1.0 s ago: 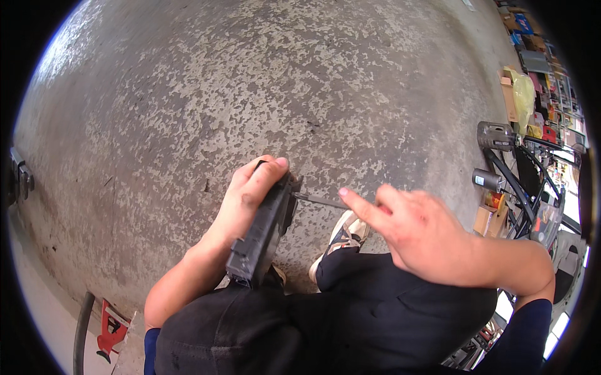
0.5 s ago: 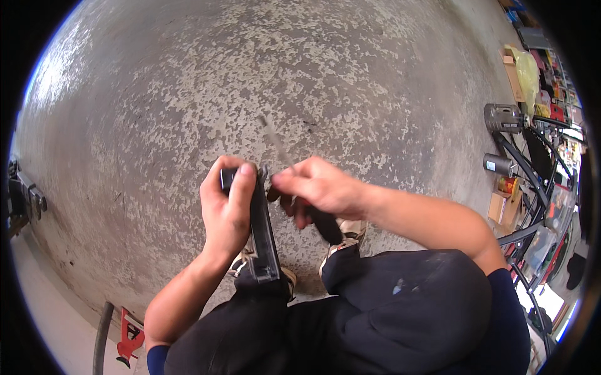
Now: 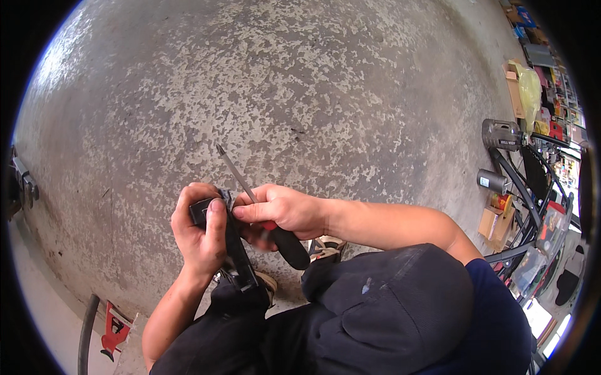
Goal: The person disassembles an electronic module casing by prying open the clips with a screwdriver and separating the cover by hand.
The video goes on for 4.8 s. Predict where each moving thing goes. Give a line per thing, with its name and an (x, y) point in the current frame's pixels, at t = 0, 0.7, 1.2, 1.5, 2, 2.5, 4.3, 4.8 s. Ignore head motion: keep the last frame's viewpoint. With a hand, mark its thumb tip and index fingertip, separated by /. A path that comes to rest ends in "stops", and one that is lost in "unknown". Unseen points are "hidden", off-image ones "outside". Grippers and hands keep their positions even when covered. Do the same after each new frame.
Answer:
black electronic module casing: (231, 242) (233, 230) (230, 234) (229, 239) (222, 241) (214, 240) (227, 223) (227, 227)
screwdriver with red and black handle: (263, 214) (268, 199) (305, 183) (323, 175) (347, 164) stops
left hand: (217, 200)/(216, 199) (216, 176)/(235, 191) (206, 177)/(226, 184) (202, 177)/(225, 193) (171, 184)/(200, 185) (248, 230)/(245, 210) (189, 168)/(225, 188) (192, 175)/(219, 186)
right hand: (233, 208)/(242, 224) (267, 183)/(266, 178) (314, 148)/(319, 147) (308, 178)/(311, 153) (276, 218)/(269, 196) (268, 232)/(268, 217) (251, 252)/(248, 244) (248, 253)/(245, 248)

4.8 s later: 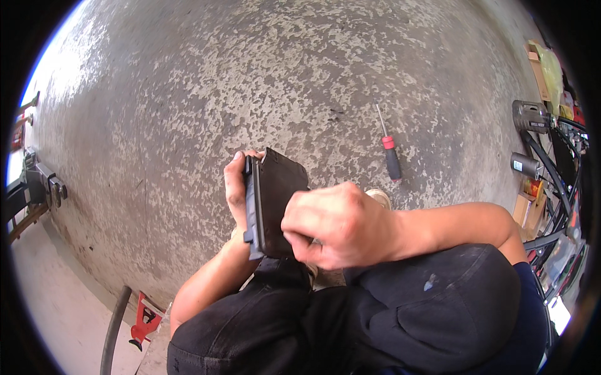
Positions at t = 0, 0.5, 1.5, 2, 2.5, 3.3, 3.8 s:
black electronic module casing: (274, 203) (268, 227) (264, 216) hidden hidden hidden hidden
left hand: (235, 153)/(264, 163) (198, 188)/(238, 180) (218, 219)/(232, 198) unknown
right hand: (296, 229)/(294, 223) (310, 180)/(302, 159) (283, 160)/(273, 148) unknown

